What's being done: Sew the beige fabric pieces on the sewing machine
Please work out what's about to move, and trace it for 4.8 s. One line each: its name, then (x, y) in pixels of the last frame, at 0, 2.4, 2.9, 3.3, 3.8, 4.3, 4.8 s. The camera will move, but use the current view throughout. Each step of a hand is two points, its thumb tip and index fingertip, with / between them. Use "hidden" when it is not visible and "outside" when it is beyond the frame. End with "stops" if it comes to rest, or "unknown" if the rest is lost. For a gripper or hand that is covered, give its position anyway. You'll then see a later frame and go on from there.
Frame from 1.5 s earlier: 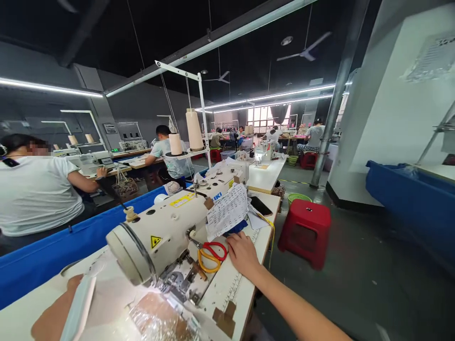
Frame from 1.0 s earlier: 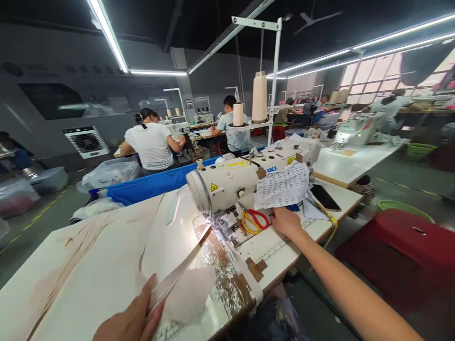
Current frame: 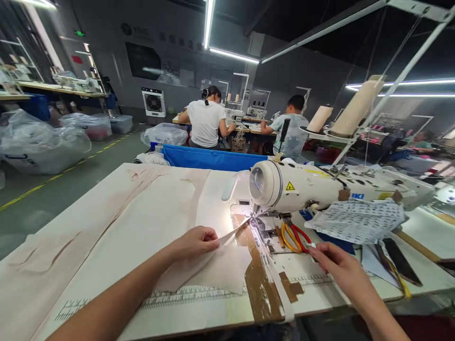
small dark metal scraper: hidden hidden (220, 266) (212, 257) (212, 257) (219, 269) (215, 268)
left hand: (223, 246)/(211, 249) (204, 280)/(213, 255) (192, 279)/(207, 262) (193, 280)/(208, 262) (194, 279)/(208, 265) (194, 278)/(210, 266) (193, 288)/(211, 273)

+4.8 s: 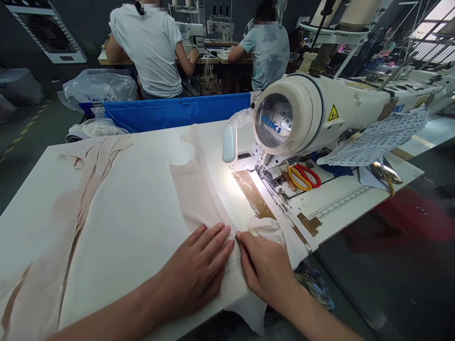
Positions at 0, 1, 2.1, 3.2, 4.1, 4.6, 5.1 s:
beige fabric piece with elastic trim: (224, 225) (212, 214) (206, 202) (210, 204) stops
small dark metal scraper: (238, 239) (228, 221) (222, 212) (234, 223) (228, 203) (228, 219) (228, 221)
left hand: (220, 267)/(235, 245) (211, 249)/(223, 229) (206, 235)/(215, 215) (208, 234)/(216, 217) (206, 236)/(218, 216) (206, 243)/(222, 223) (216, 250)/(224, 227)
right hand: (244, 245)/(236, 247) (233, 223)/(227, 224) (228, 217)/(224, 222) (240, 225)/(236, 232) (231, 204)/(228, 210) (234, 220)/(227, 221) (234, 224)/(230, 229)

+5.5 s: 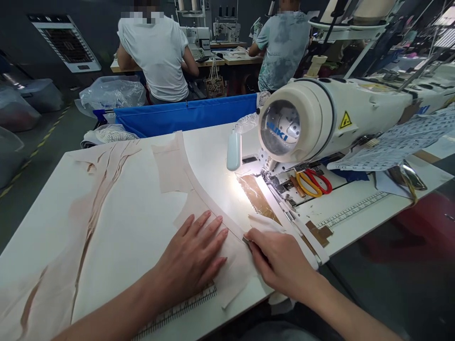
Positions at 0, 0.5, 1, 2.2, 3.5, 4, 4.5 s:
small dark metal scraper: (246, 240) (231, 223) (240, 233) (251, 244) (250, 239) (241, 236) (254, 251)
left hand: (221, 253)/(226, 233) (221, 251)/(228, 230) (221, 251)/(229, 231) (213, 247)/(228, 232) (218, 253)/(230, 233) (219, 260)/(234, 238) (217, 252)/(229, 234)
right hand: (253, 243)/(249, 251) (237, 226)/(232, 228) (244, 235)/(242, 242) (259, 249)/(252, 255) (257, 243)/(250, 245) (248, 239)/(240, 238) (265, 255)/(258, 261)

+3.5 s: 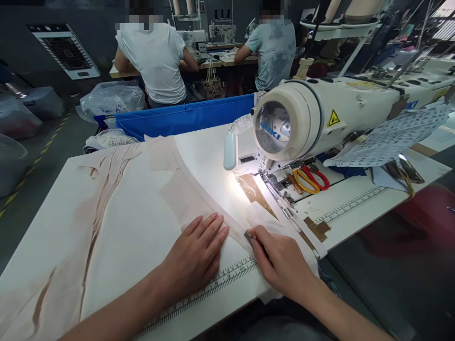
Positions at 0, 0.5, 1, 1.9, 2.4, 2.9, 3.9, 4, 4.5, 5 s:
beige fabric piece with elastic trim: (213, 208) (213, 209) (214, 210) (210, 203) (212, 206) (205, 202) (210, 205) (208, 205) (203, 199) (202, 197)
small dark metal scraper: (248, 236) (240, 233) (253, 247) (229, 219) (243, 229) (223, 205) (237, 220) (232, 217) (211, 202) (211, 201)
left hand: (218, 250)/(229, 231) (219, 256)/(233, 235) (216, 249)/(228, 231) (213, 242)/(225, 224) (212, 240)/(223, 223) (205, 234)/(213, 216) (208, 235)/(213, 216) (205, 230)/(211, 213) (202, 228)/(209, 211) (203, 229)/(211, 210)
right hand: (255, 239)/(249, 241) (247, 236)/(239, 235) (263, 251)/(257, 257) (233, 220)/(230, 224) (250, 232)/(247, 238) (228, 206)/(223, 208) (243, 220)/(241, 228) (238, 218)/(237, 226) (217, 202)/(213, 205) (214, 203)/(212, 206)

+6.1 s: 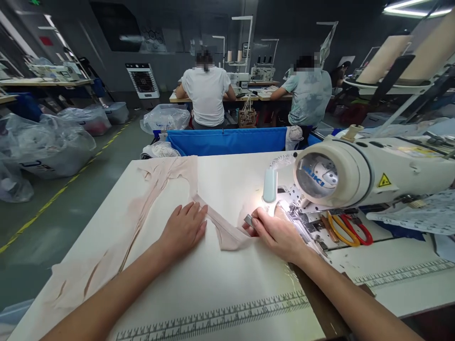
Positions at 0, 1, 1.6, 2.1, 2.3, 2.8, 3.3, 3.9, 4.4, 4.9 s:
beige fabric piece with elastic trim: (227, 232) (218, 231) (212, 223) (215, 219) (215, 221) (214, 221) (219, 225) (220, 229) (225, 231) (230, 236)
small dark metal scraper: (249, 221) (208, 207) (204, 205) (216, 208) (212, 209) (211, 210) (220, 217) (218, 216) (233, 226) (229, 223)
left hand: (202, 220)/(205, 208) (199, 228)/(201, 212) (203, 229)/(203, 212) (202, 230)/(203, 213) (203, 232)/(205, 215) (203, 235)/(207, 216) (208, 231)/(214, 221) (211, 238)/(217, 224) (212, 236)/(218, 226) (218, 245)/(226, 230)
right hand: (254, 219)/(260, 230) (211, 207)/(211, 211) (208, 207)/(204, 210) (221, 207)/(218, 213) (217, 209)/(213, 212) (216, 215)/(215, 220) (227, 220)/(223, 224) (223, 220)/(222, 224) (239, 228)/(238, 235) (233, 226)/(230, 230)

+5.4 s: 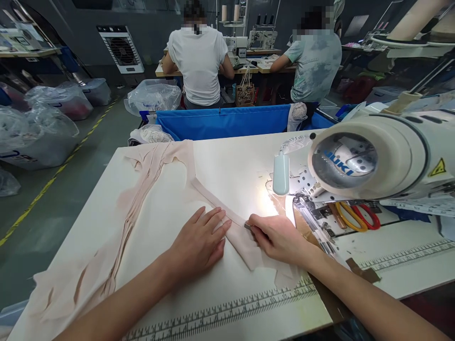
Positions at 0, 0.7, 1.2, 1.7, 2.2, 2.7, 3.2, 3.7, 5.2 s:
beige fabric piece with elastic trim: (236, 230) (234, 232) (234, 233) (239, 233) (237, 235) (239, 235) (244, 236) (245, 234) (240, 225)
small dark metal scraper: (247, 225) (232, 215) (231, 216) (244, 224) (237, 218) (242, 220) (244, 222) (255, 229) (243, 212)
left hand: (221, 238)/(229, 225) (225, 241)/(232, 225) (228, 239)/(232, 224) (231, 243)/(235, 229) (229, 242)/(236, 227) (229, 244)/(237, 229) (235, 250)/(240, 231) (234, 248)/(241, 231) (231, 235)/(234, 217)
right hand: (255, 227)/(254, 235) (238, 218)/(235, 222) (238, 221)/(236, 226) (253, 230)/(249, 234) (244, 220)/(240, 223) (248, 220)/(246, 226) (251, 224)/(245, 225) (263, 235)/(262, 241) (249, 215)/(249, 221)

